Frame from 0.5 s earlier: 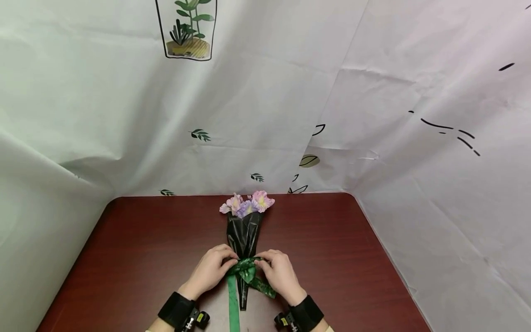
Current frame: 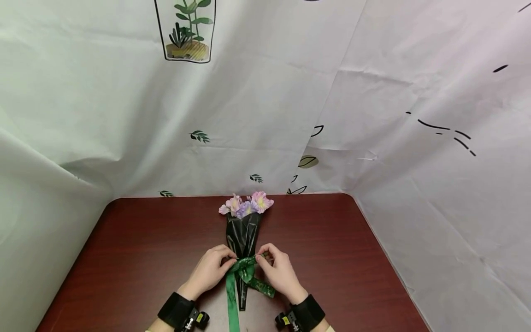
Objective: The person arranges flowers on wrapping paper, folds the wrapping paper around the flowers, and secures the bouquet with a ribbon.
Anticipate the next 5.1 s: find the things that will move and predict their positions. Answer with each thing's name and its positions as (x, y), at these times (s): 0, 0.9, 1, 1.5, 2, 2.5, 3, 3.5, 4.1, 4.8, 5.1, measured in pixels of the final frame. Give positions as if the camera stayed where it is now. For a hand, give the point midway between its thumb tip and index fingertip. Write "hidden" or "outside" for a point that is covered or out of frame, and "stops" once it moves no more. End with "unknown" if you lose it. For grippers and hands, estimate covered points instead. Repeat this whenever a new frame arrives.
left hand: (237, 264) (231, 264) (230, 264) (228, 265) (222, 268) (219, 273) (225, 260) (231, 251) (221, 249) stops
right hand: (257, 259) (261, 268) (263, 265) (274, 259) (277, 260) (284, 266) (275, 248) (265, 243) (272, 257) (260, 283) (261, 280)

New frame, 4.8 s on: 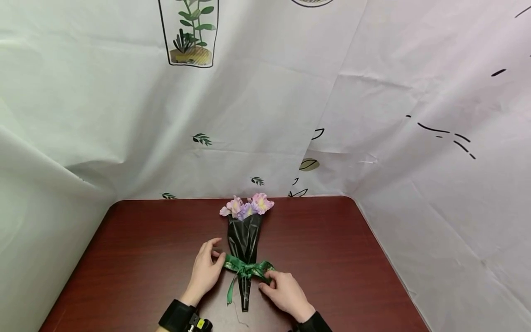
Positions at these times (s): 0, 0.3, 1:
right hand: (260, 284) (262, 281) (265, 260)

